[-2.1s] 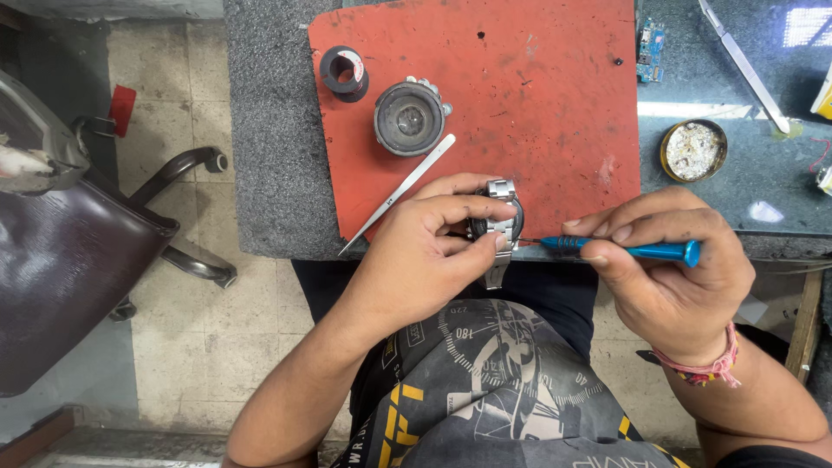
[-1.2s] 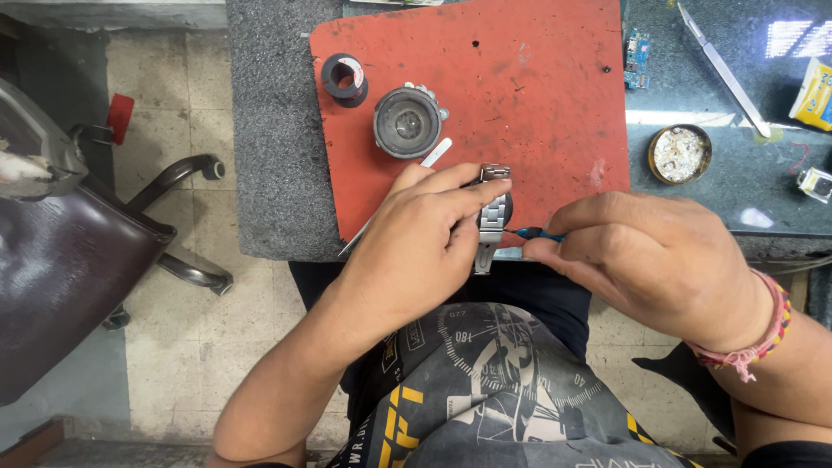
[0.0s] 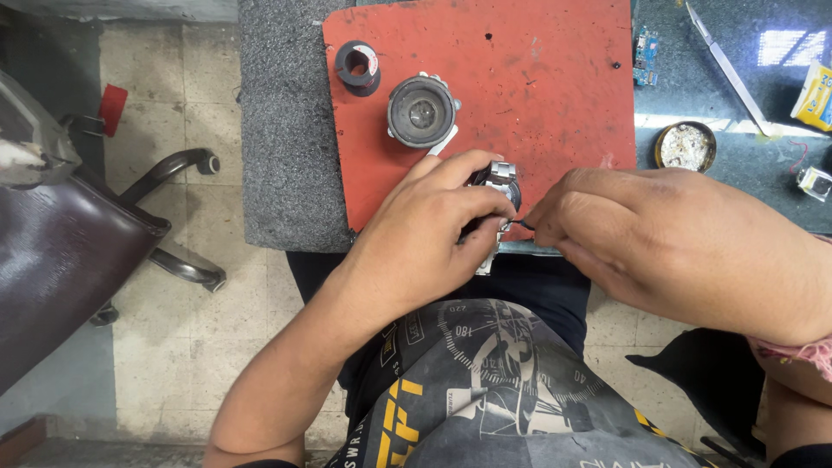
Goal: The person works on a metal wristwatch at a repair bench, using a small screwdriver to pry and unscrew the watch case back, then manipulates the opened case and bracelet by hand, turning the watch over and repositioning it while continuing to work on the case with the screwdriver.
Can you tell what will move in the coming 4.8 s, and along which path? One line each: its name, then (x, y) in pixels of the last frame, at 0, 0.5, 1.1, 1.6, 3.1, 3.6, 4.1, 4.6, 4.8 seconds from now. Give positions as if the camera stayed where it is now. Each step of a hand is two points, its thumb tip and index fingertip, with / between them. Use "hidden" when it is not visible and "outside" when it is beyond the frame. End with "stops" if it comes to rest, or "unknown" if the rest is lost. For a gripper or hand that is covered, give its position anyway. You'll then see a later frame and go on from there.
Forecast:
metal wristwatch with steel bracelet: (502, 192) (498, 197) (499, 195) (498, 195) (496, 195) (492, 209) (502, 260) (513, 279) (515, 280)
blue precision screwdriver: (525, 225) (528, 223) (526, 223) (525, 219) hidden (641, 200) (578, 249) (584, 295) (589, 302)
left hand: (496, 230)/(508, 211) (505, 216)/(487, 180) (504, 222)/(504, 153) (504, 221)/(502, 159) (507, 223)/(502, 159) (496, 224)/(500, 152) (506, 279)/(505, 238) (518, 300)/(527, 262) (517, 300)/(528, 261)
right hand: (566, 261)/(558, 233) (546, 254)/(584, 228) (540, 252)/(578, 227) (536, 247)/(582, 221) (545, 257)/(554, 236) (615, 215)/(726, 101) (551, 272)/(536, 254) (539, 306)/(540, 276) (541, 303)/(544, 276)

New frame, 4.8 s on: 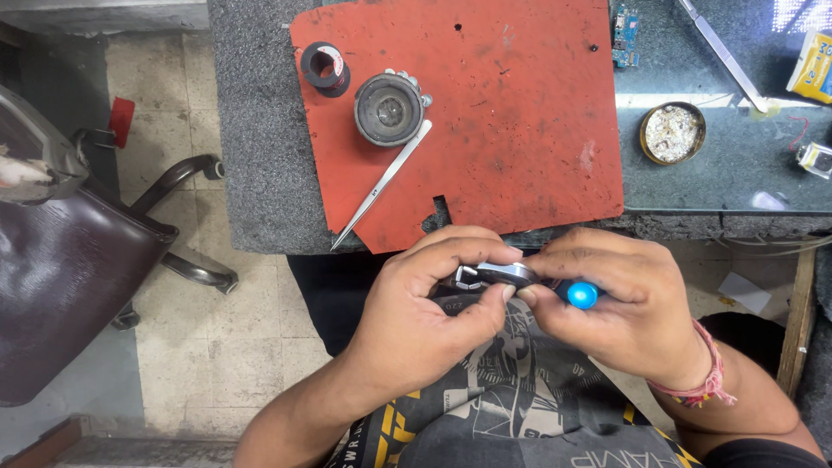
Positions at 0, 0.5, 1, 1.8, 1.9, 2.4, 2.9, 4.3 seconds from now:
metal wristwatch with steel bracelet: (502, 274) (507, 294) (514, 298) (459, 168) (459, 170) (461, 176) (463, 181) (447, 111)
blue precision screwdriver: (578, 294) (602, 291) (597, 287) (578, 219) (549, 264) hidden hidden hidden
left hand: (503, 295)/(511, 256) (510, 305)/(512, 274) (531, 313)/(556, 300) (472, 182)/(478, 137) (471, 186)/(474, 140) (470, 196)/(478, 151) (471, 199)/(478, 152) (451, 133)/(466, 87)
right hand: (530, 296)/(532, 269) (567, 301)/(555, 283) (558, 287)/(540, 274) (601, 208)/(604, 205) (591, 210)/(594, 189) (487, 281)/(491, 241) (475, 279)/(487, 228) (439, 248)/(453, 230)

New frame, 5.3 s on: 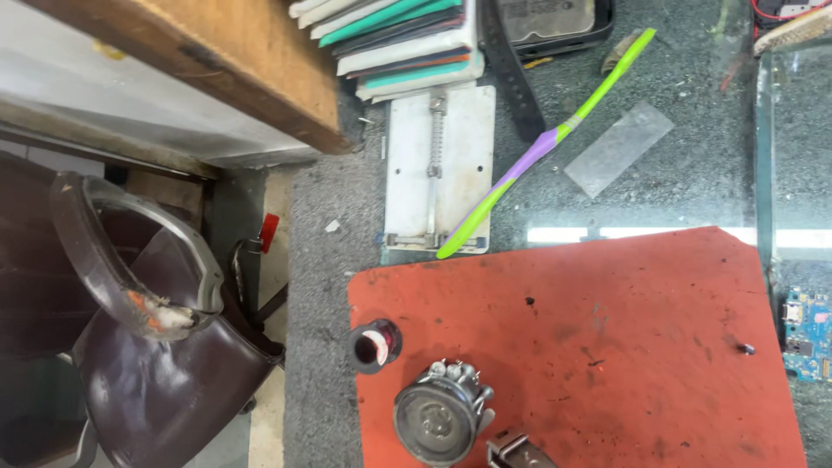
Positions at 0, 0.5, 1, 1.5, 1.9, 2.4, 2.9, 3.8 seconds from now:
metal wristwatch with steel bracelet: (517, 454) (525, 439) (551, 443) (559, 465) outside outside outside outside
left hand: (515, 433)/(527, 388) outside/(537, 423) outside/(574, 426) outside/(567, 434) outside/(570, 440) outside/(573, 441) outside/(559, 440) outside/(568, 446)
right hand: (534, 364)/(547, 354) (492, 365)/(502, 349) outside outside outside outside outside outside

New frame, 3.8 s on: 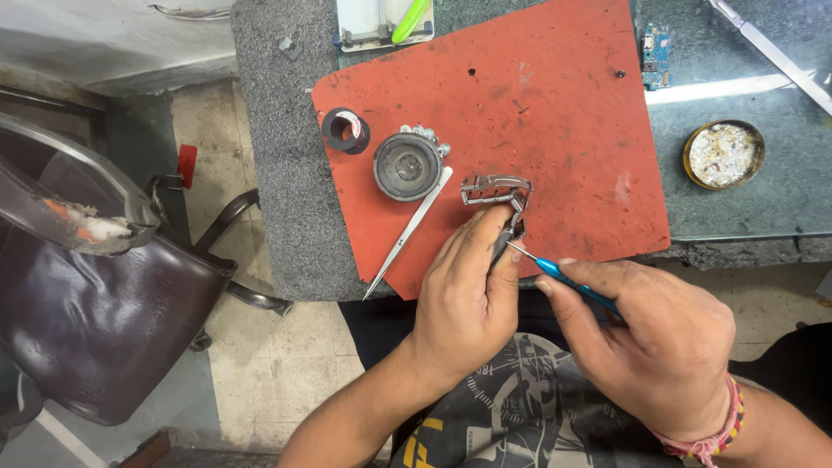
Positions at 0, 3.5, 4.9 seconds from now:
metal wristwatch with steel bracelet: (508, 226) (494, 217) (511, 219)
blue precision screwdriver: (575, 283) (600, 134) (600, 134)
right hand: (547, 287)/(576, 271) (830, 284)/outside (585, 276)/(601, 250)

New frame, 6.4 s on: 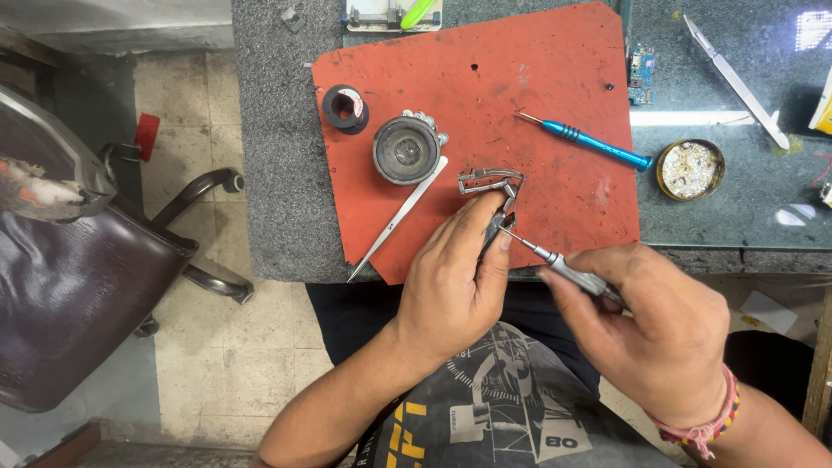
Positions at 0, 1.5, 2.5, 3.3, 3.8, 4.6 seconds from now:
metal wristwatch with steel bracelet: (499, 218) (476, 220) stops
silver screwdriver with red cap: (576, 276) (817, 233) (716, 207) (701, 220) (698, 229) (704, 240)
small round tin of flux: (689, 169) (689, 169) (676, 178) (667, 179) (664, 180) (658, 178)
left hand: (505, 237)/(499, 191) (489, 235)/(491, 192) stops
right hand: (549, 277)/(581, 263) outside/(829, 236) (647, 210)/(728, 161) (643, 212)/(726, 172) (646, 215)/(736, 180) (669, 217)/(728, 171)

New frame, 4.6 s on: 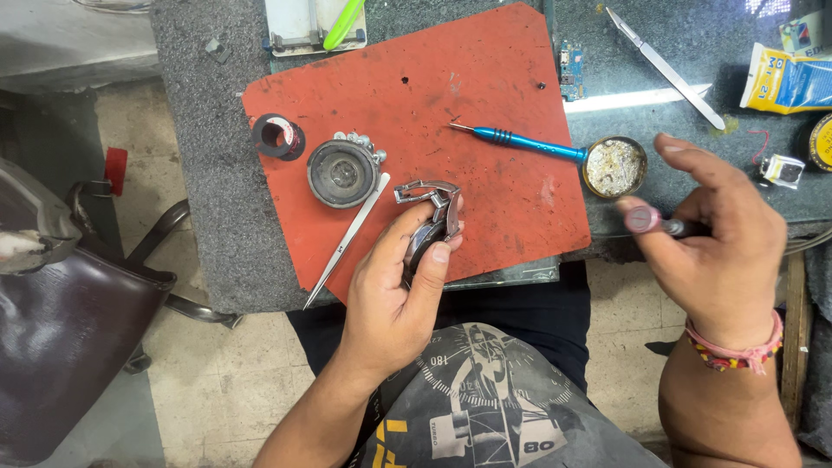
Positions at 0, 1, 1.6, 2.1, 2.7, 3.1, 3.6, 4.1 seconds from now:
silver screwdriver with red cap: (660, 224) (709, 191) (648, 203) (643, 223) (653, 211) (634, 216) (619, 210) (631, 233)
small round tin of flux: (614, 168) (614, 168) (608, 166) (613, 163) (608, 151) stops
right hand: (626, 204)/(675, 154) (671, 171)/(709, 138) (603, 210)/(703, 108) (599, 213)/(723, 116) (617, 200)/(658, 131) (614, 212)/(619, 185) (602, 219)/(611, 188) (586, 211)/(604, 193)

